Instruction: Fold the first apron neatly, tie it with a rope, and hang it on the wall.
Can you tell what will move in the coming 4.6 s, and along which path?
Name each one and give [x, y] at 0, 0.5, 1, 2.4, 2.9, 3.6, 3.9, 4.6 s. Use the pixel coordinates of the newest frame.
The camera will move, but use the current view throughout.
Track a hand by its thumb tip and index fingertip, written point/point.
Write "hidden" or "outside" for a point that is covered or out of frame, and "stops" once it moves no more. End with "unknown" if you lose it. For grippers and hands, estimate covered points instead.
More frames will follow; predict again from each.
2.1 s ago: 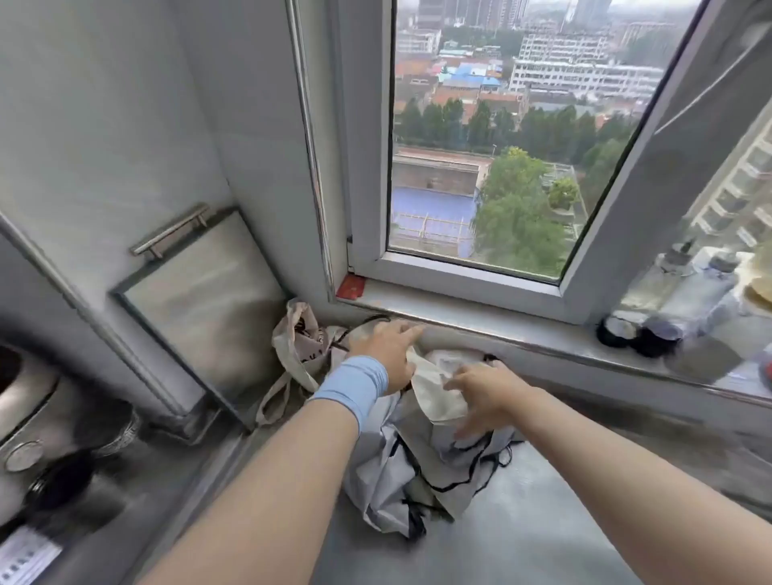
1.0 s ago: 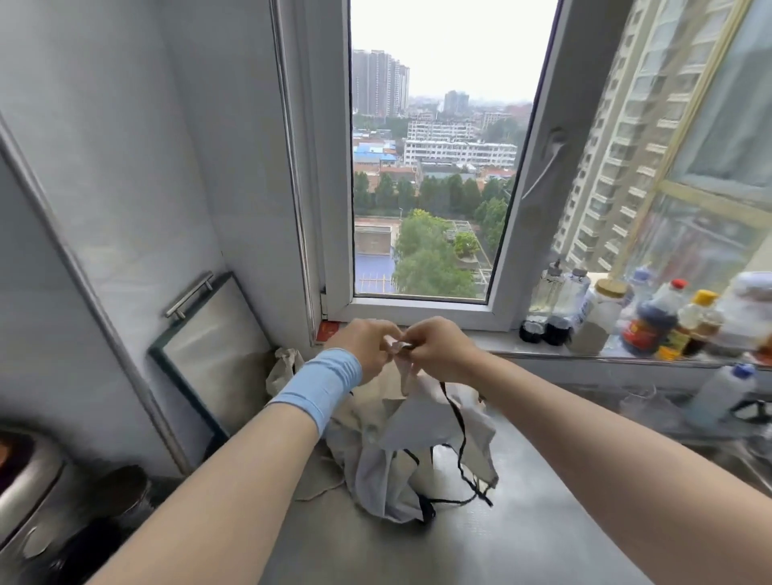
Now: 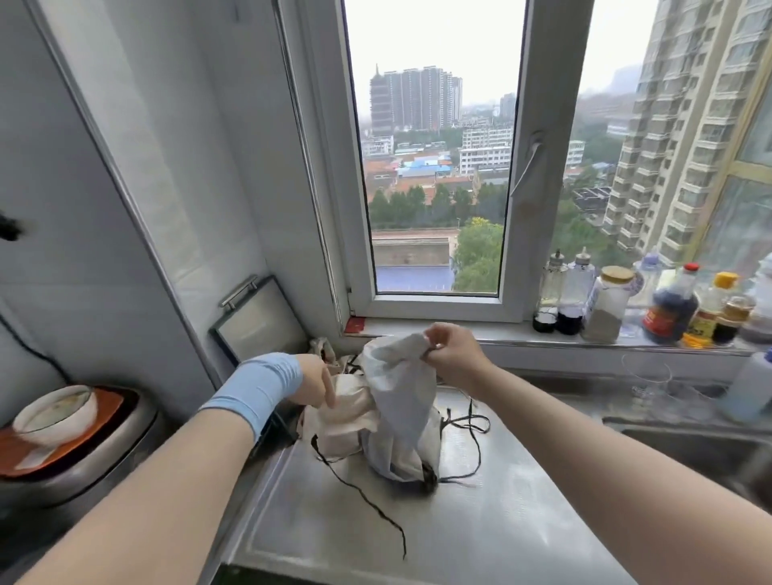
beige printed apron with black straps: [380, 398] [399, 439] [379, 409] [433, 385] [424, 442] [433, 479] [433, 471] [465, 474]
left hand: [314, 398]/[337, 403] [414, 371]/[413, 344] [337, 351]/[330, 334] [353, 248]/[370, 246] [386, 320]/[398, 305] [441, 435]/[442, 436] [454, 460]/[452, 457] [445, 563]/[448, 552]
right hand: [426, 359]/[417, 350] [421, 362]/[409, 356] [423, 333]/[437, 321] [480, 253]/[457, 247] [442, 334]/[436, 294] [498, 474]/[498, 449] [481, 490]/[479, 458] [499, 578]/[469, 504]

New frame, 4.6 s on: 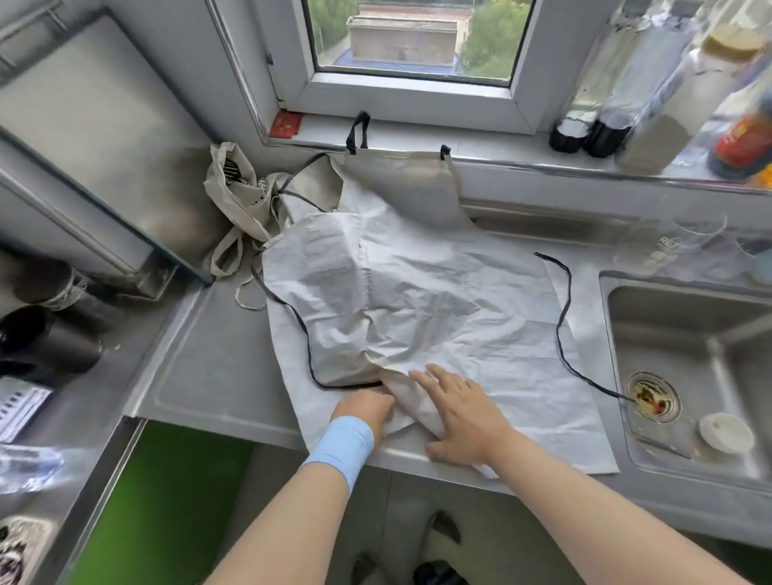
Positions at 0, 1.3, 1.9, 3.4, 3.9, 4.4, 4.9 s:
beige printed apron with black straps: [422, 320] [433, 350] stops
grey apron with black trim: [308, 193] [320, 213] [322, 221] [268, 184] [281, 242] [241, 240] [239, 248]
left hand: [377, 428]/[383, 415] [366, 251]/[373, 231] [304, 218]/[313, 205] [265, 165]/[273, 163] [349, 241]/[354, 233] [268, 255]/[266, 227] [258, 250]/[252, 231]
right hand: [434, 447]/[413, 373] [414, 289]/[408, 269] [340, 244]/[311, 197] [335, 201]/[318, 196] [384, 258]/[377, 217] [273, 257]/[266, 216] [275, 254]/[262, 230]

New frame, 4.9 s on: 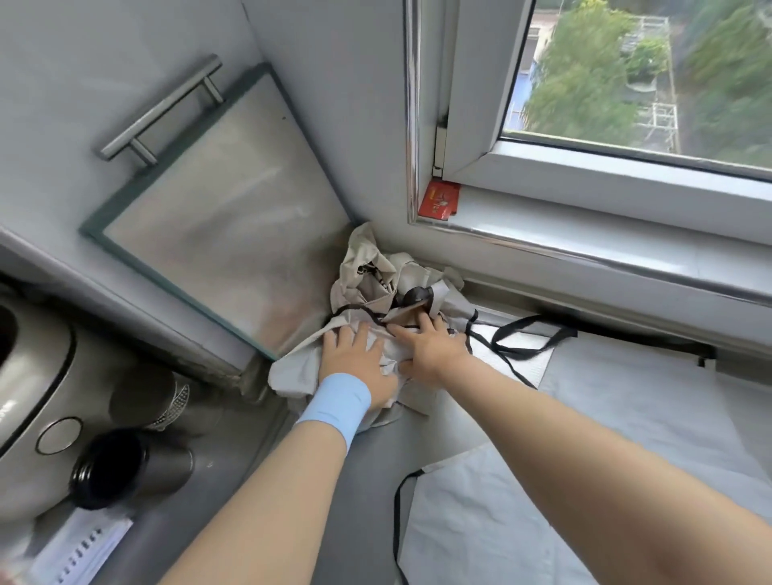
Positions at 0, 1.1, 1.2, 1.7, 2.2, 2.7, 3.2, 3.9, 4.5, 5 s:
beige printed apron with black straps: [597, 470] [662, 513] [675, 509] [712, 576] outside outside outside [660, 581] [684, 535] [712, 532]
grey apron with black trim: [362, 350] [400, 376] stops
left hand: [390, 364]/[380, 329] [584, 355]/[581, 351] [588, 339]/[600, 339] [609, 388]/[630, 390] outside [613, 512]/[626, 478] [569, 479]/[581, 480] [594, 502]/[592, 429] [601, 424]/[584, 370] [602, 476]/[586, 414]
right hand: [404, 361]/[388, 323] [680, 386]/[664, 359] [677, 386]/[656, 358] [721, 408]/[705, 413] outside [738, 574]/[687, 514] [762, 521]/[737, 508] [698, 483]/[695, 433] [641, 444]/[642, 396] [607, 474]/[605, 420]

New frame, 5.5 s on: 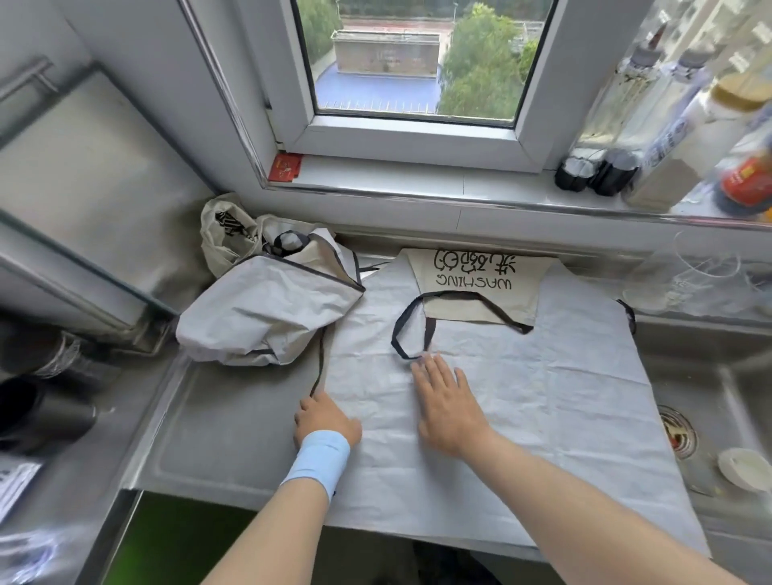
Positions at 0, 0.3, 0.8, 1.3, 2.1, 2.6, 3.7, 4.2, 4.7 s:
beige printed apron with black straps: [495, 392] [491, 404] [498, 418] [547, 440] [469, 437] [460, 423] [457, 362] [459, 367] [459, 383]
left hand: [352, 416]/[319, 401] [322, 431]/[324, 430] [367, 451]/[343, 409] [526, 496]/[524, 417] [424, 432]/[419, 388] [418, 375]/[425, 368] [405, 256]/[403, 257] [420, 324]/[416, 297] [425, 377]/[416, 324]
right hand: [428, 420]/[422, 376] [417, 460]/[413, 407] [429, 461]/[424, 457] [492, 395]/[506, 400] [466, 411]/[461, 358] [455, 349]/[452, 329] [476, 268]/[473, 272] [472, 297]/[467, 285] [441, 323]/[446, 288]

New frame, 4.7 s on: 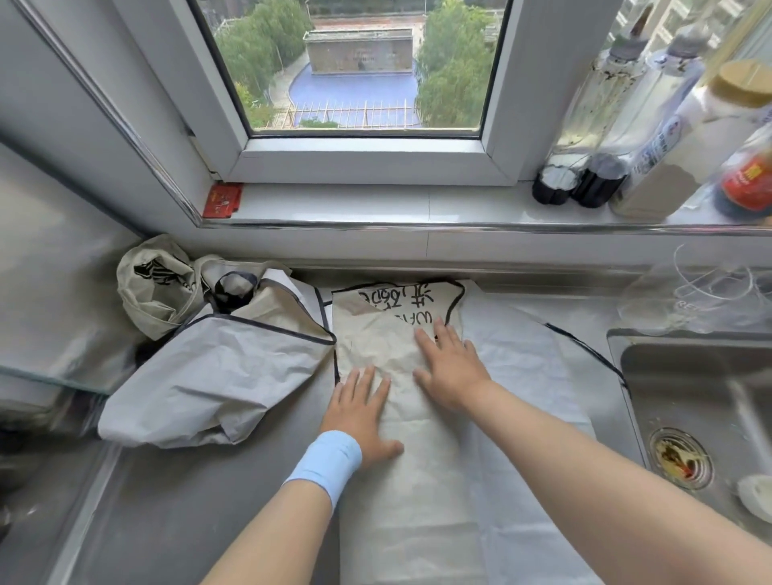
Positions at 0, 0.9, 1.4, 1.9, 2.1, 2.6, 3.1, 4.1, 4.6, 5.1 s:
beige printed apron with black straps: [440, 440] [442, 412] [438, 410] [434, 450] [403, 470] [385, 445] [440, 470] [439, 458] [439, 441] [437, 416]
left hand: [400, 438]/[387, 372] [476, 499]/[466, 448] [483, 547]/[473, 474] [482, 477]/[476, 463] [442, 448]/[440, 456] [329, 538]/[320, 495] [383, 515]/[369, 477] [359, 375]/[349, 352] [390, 339]/[403, 333] [489, 285]/[473, 305]
right hand: [416, 368]/[419, 325] [518, 529]/[552, 457] [535, 520]/[573, 476] [519, 497]/[543, 511] [413, 539]/[430, 522] [413, 530]/[394, 474] [470, 478]/[459, 458] [364, 407]/[354, 407] [488, 335]/[474, 329] [494, 322]/[467, 296]

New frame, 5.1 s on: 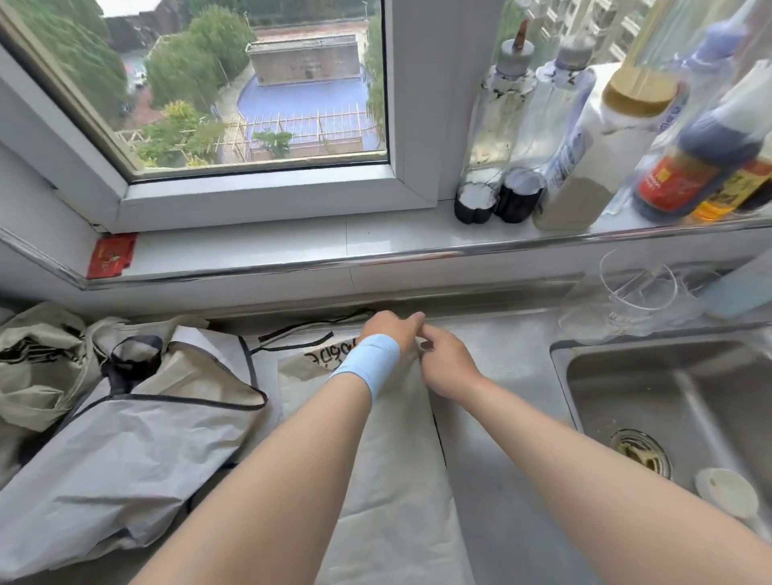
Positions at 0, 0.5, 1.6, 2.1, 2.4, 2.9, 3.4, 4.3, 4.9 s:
beige printed apron with black straps: [388, 458] [378, 452] [378, 476] [378, 476] [378, 476] [365, 480] [378, 536] [372, 520] [369, 534]
left hand: [420, 317]/[408, 338] [375, 312]/[380, 310] [333, 442]/[313, 395] outside outside outside [286, 580]/[300, 572] outside/[370, 521] outside
right hand: [430, 357]/[400, 330] [398, 358]/[396, 365] [368, 476]/[368, 432] outside/[400, 568] outside outside [429, 553]/[409, 549] [389, 543]/[380, 486] outside

